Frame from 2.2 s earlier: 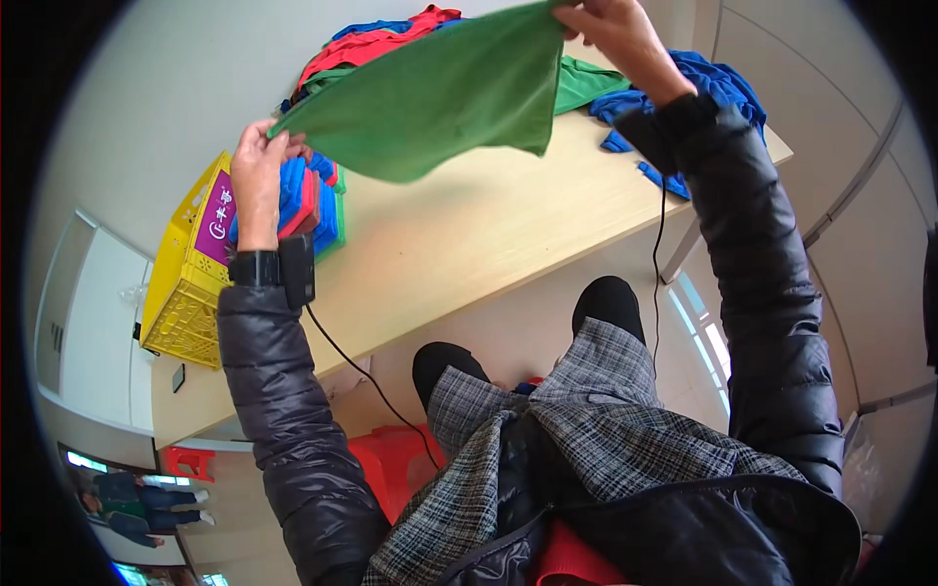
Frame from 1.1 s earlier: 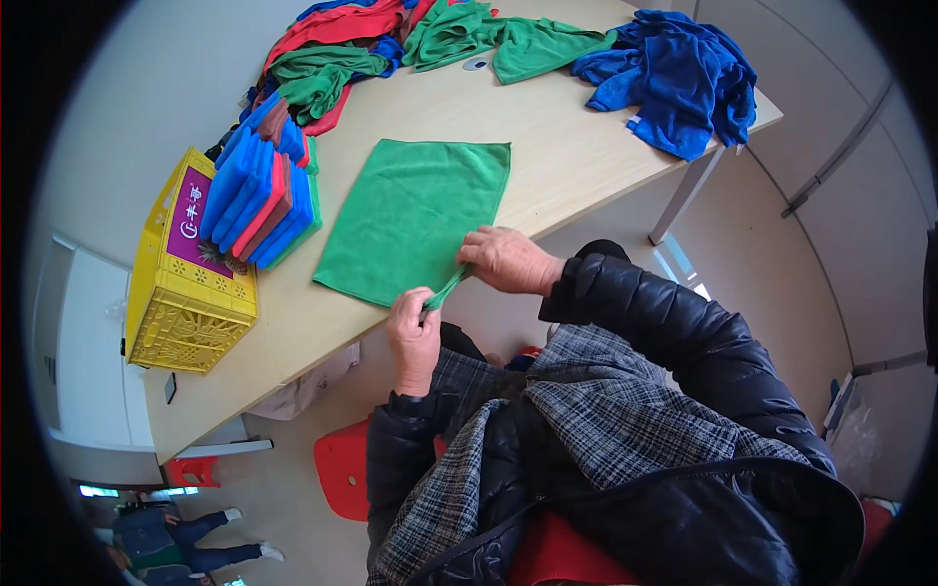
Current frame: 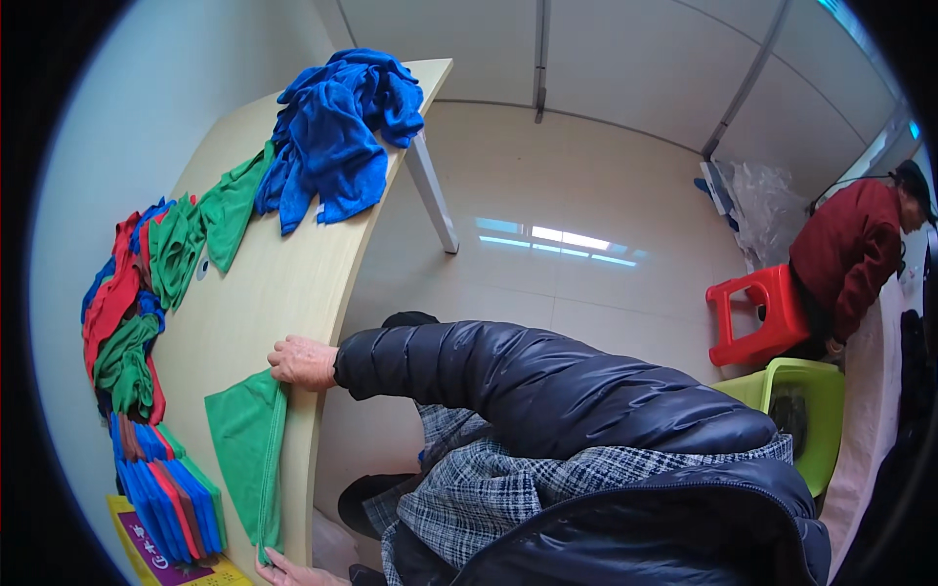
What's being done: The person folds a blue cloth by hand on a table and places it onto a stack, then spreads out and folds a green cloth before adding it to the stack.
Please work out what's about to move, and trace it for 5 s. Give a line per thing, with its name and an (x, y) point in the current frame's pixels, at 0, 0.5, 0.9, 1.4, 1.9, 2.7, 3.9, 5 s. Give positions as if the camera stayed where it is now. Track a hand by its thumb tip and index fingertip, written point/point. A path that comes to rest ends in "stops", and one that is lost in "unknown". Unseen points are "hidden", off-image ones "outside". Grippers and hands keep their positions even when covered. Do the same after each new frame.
green cloth: (251, 454) (255, 462) (265, 458) (274, 462) (266, 475) (206, 483) (256, 428) (270, 424)
left hand: (267, 551)/(260, 549) (264, 566)/(252, 567) (264, 557)/(261, 551) (271, 553)/(271, 550) (269, 556)/(271, 549) (173, 569)/(167, 559) (304, 534)/(296, 530) (271, 473)/(248, 465)
right hand: (293, 379)/(289, 378) (278, 370)/(272, 366) (277, 363)/(279, 365) (296, 379)/(294, 374) (302, 381)/(298, 369) (180, 329)/(183, 318) (323, 350)/(317, 349) (270, 374)/(250, 349)

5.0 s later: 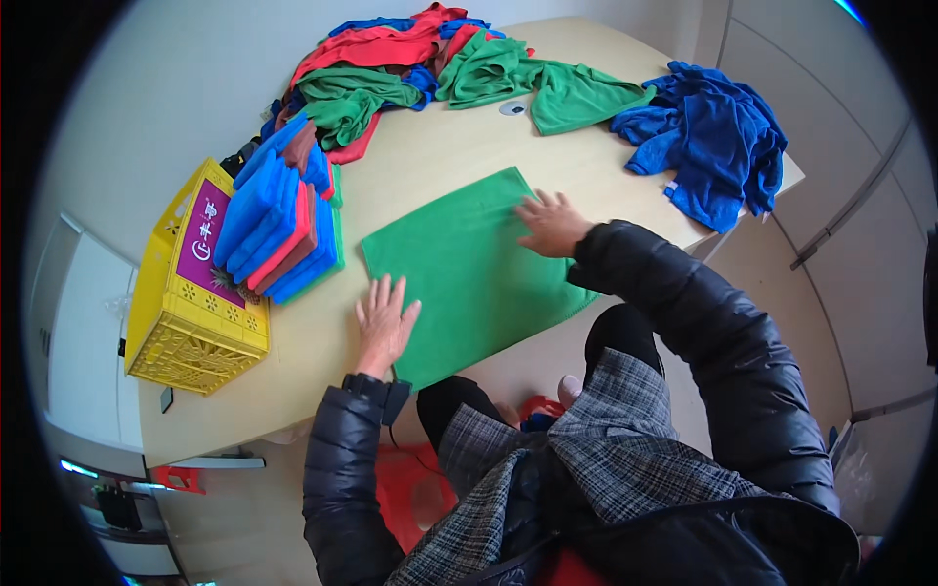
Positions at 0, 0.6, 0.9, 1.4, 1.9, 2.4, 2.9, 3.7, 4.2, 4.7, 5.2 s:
green cloth: (469, 274) (466, 277) (475, 271) (467, 272) (467, 261) (469, 273) (472, 277) (478, 300) (468, 276) (460, 276) (469, 285)
left hand: (419, 305)/(402, 277) (415, 252)/(397, 232) unknown
right hand: (517, 243)/(515, 207) (483, 202)/(488, 175) (499, 196)/(507, 168) (461, 218)/(462, 190) (507, 245)/(508, 211) (543, 271)/(542, 240) (560, 322)/(542, 281) (585, 286)/(578, 276) (523, 209)/(530, 203) (549, 241)/(556, 222) (567, 252)/(568, 238)

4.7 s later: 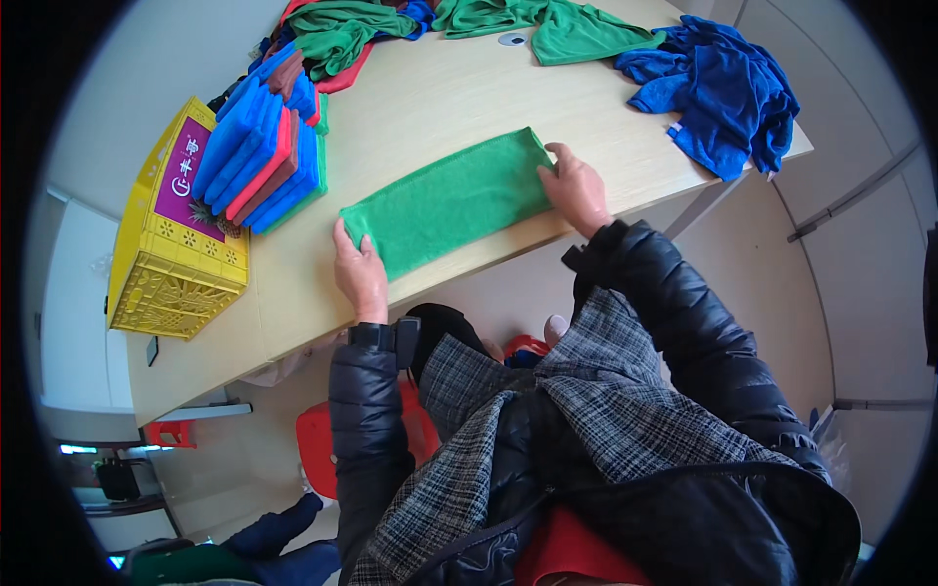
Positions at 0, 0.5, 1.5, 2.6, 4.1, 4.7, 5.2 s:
left hand: (366, 236)/(340, 219) (365, 244)/(343, 224) (431, 246)/(415, 217) (388, 226)/(365, 205) (421, 229)/(405, 202) (387, 232)/(364, 213) (392, 228)/(366, 214)
right hand: (544, 169)/(552, 151) (562, 181)/(564, 167) (510, 204)/(517, 171) (530, 175)/(536, 147) (483, 200)/(483, 167) (500, 181)/(508, 148) (515, 176)/(518, 145)

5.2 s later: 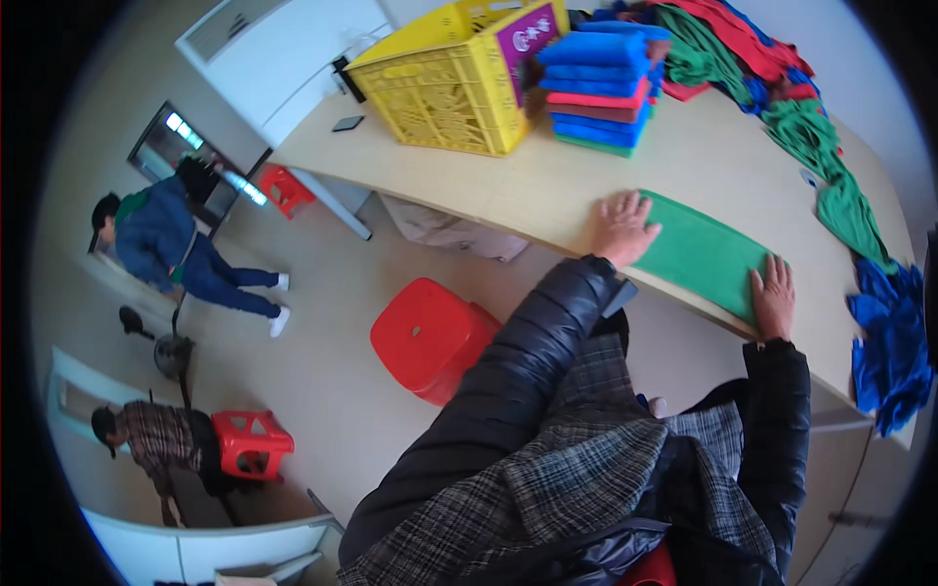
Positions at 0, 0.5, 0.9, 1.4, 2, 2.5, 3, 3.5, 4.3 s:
green cloth: (698, 253) (692, 249) (714, 260) (706, 256) (700, 256) (694, 253) (708, 244) (729, 267) (724, 262)
left hand: (658, 225)/(644, 197) (650, 221)/(638, 193) (680, 240)/(679, 211) (674, 237)/(669, 206) (640, 220)/(618, 205) (631, 210)/(634, 208) (690, 186)/(693, 182) (750, 251)/(737, 248) (700, 257)/(704, 233)
right hand: (754, 273)/(770, 254) (748, 266)/(765, 248) (679, 247)/(693, 223) (742, 261)/(759, 243) (749, 270)/(768, 253) (690, 253)/(707, 230) (671, 257)/(682, 237) (671, 312)/(680, 284) (673, 318)/(681, 283)

